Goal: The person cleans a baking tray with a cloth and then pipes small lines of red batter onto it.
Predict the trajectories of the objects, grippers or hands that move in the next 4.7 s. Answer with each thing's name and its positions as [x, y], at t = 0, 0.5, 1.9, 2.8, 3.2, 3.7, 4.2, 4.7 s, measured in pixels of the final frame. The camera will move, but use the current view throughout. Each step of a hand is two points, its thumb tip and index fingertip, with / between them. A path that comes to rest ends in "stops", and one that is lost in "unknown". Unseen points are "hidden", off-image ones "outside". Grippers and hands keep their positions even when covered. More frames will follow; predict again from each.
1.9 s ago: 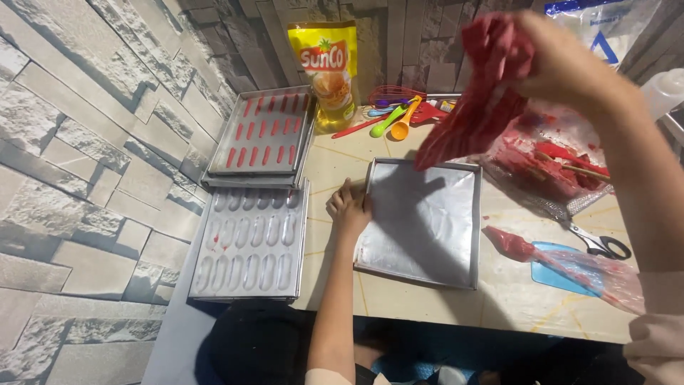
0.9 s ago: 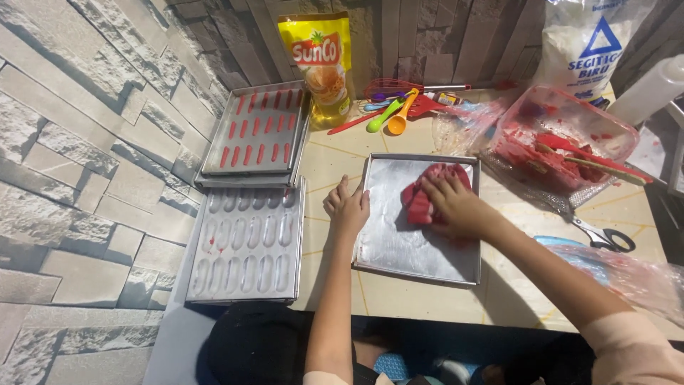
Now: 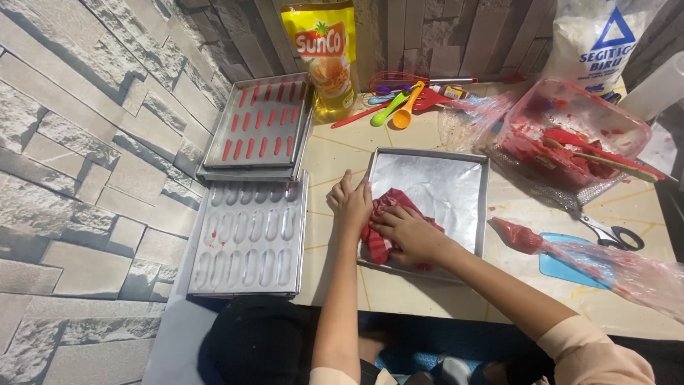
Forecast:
red striped cloth: [393, 225] [394, 231] [393, 231] [489, 101] [472, 121] stops
flat metal baking tray: [424, 213] [425, 214] [424, 215] [423, 218] [421, 215] [419, 222] [421, 226] [427, 227]
piping bag of red batter: [547, 248] [547, 248] [547, 248] [547, 248] [548, 242] [547, 245] [539, 239] [538, 234]
left hand: [370, 186]/[369, 177] [370, 185]/[369, 177] [369, 184]/[368, 176] [372, 186]/[370, 178] [369, 187]/[366, 177] [367, 201]/[367, 187] [415, 169]/[423, 169] [371, 177]/[370, 169]
right hand: [393, 254]/[375, 229] [395, 258]/[365, 244] [389, 261]/[362, 243] [502, 160]/[495, 129] [513, 243]/[534, 238] [523, 252]/[521, 234] [506, 248]/[517, 240] [504, 237]/[522, 235]

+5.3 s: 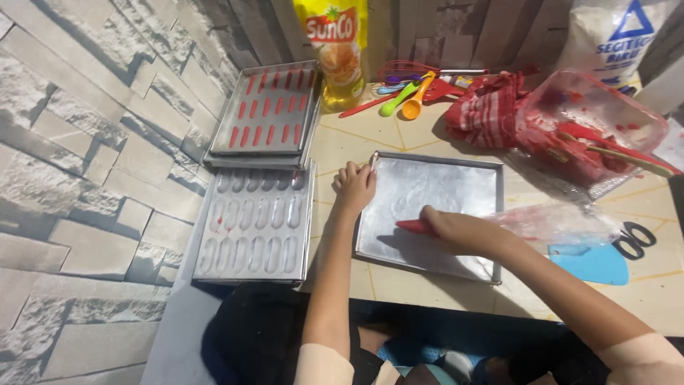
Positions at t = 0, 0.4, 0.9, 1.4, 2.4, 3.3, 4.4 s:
piping bag of red batter: [451, 228] [419, 235] [416, 235] [414, 236] [414, 236] [417, 236] [422, 237]
right hand: [433, 236]/[427, 224] [378, 249]/[392, 236] [372, 251]/[387, 240] [369, 251]/[384, 241] [377, 249]/[381, 239] [382, 249]/[384, 241] [389, 251]/[390, 244]

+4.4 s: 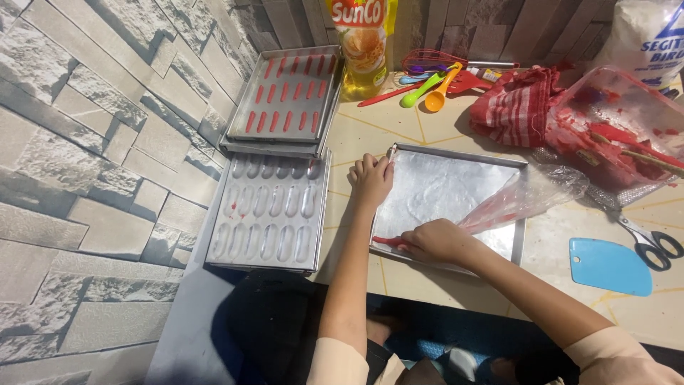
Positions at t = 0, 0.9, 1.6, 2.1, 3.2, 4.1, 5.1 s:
piping bag of red batter: [444, 235] [458, 235] [450, 218] [436, 220] [431, 219] [434, 220] [445, 220]
right hand: [407, 247]/[408, 240] [414, 249]/[420, 247] [406, 223]/[417, 221] [399, 228]/[408, 219] [396, 229]/[403, 219] [402, 228]/[402, 221] [405, 230]/[411, 227]

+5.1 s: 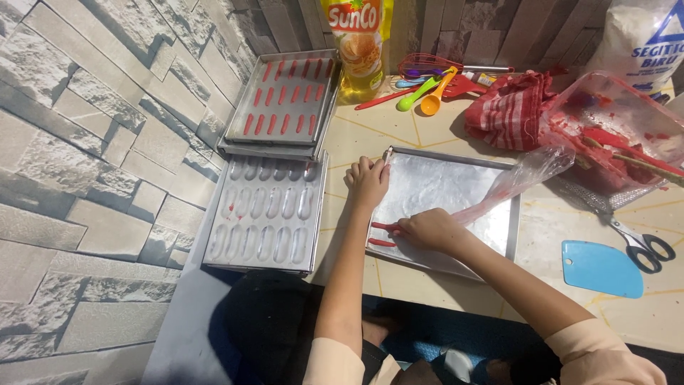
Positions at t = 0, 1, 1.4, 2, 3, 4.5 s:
piping bag of red batter: [441, 222] [455, 226] [456, 213] [459, 214] [458, 203] [430, 204]
right hand: [402, 232]/[408, 229] [409, 234]/[414, 233] [440, 187]/[433, 195] [455, 172]/[439, 197] [425, 188]/[427, 204] [389, 209]/[398, 202]

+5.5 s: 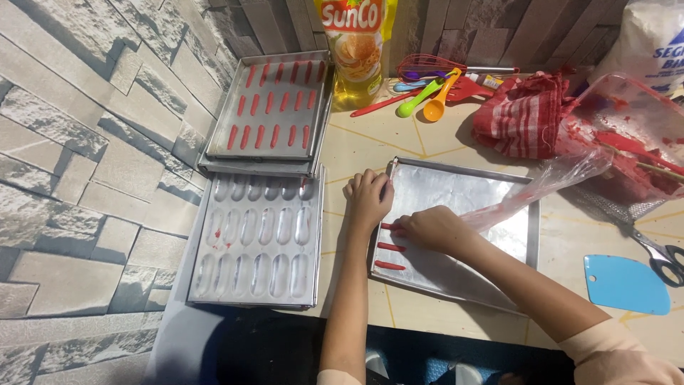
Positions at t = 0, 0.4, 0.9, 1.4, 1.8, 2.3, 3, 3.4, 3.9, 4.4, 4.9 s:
piping bag of red batter: [445, 226] [450, 227] [455, 225] [465, 226] [484, 229] [481, 224] [492, 225] [478, 223] [473, 222] [466, 221] [451, 212]
right hand: [403, 230]/[407, 224] [405, 229]/[414, 228] [406, 231]/[417, 229] [415, 235]/[422, 229] [457, 238]/[448, 222] [460, 203]/[451, 210] [474, 207]/[458, 208] [466, 201]/[457, 202] [455, 203]/[444, 203] [450, 206]/[444, 215] [417, 210]/[418, 207]

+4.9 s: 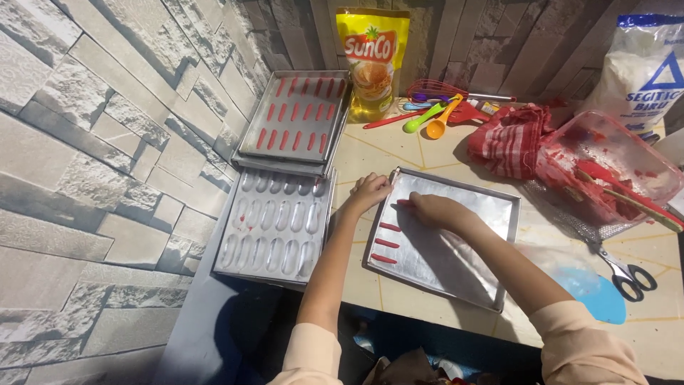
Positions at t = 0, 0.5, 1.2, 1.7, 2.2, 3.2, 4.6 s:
piping bag of red batter: [442, 214] [438, 219] [437, 218] [438, 219] [441, 219] [447, 220] [464, 205]
right hand: [413, 210]/[415, 207] [400, 215]/[409, 208] [397, 213]/[406, 208] [399, 214]/[407, 208] [398, 215]/[404, 207] [403, 218]/[409, 213] [434, 194]/[437, 194]

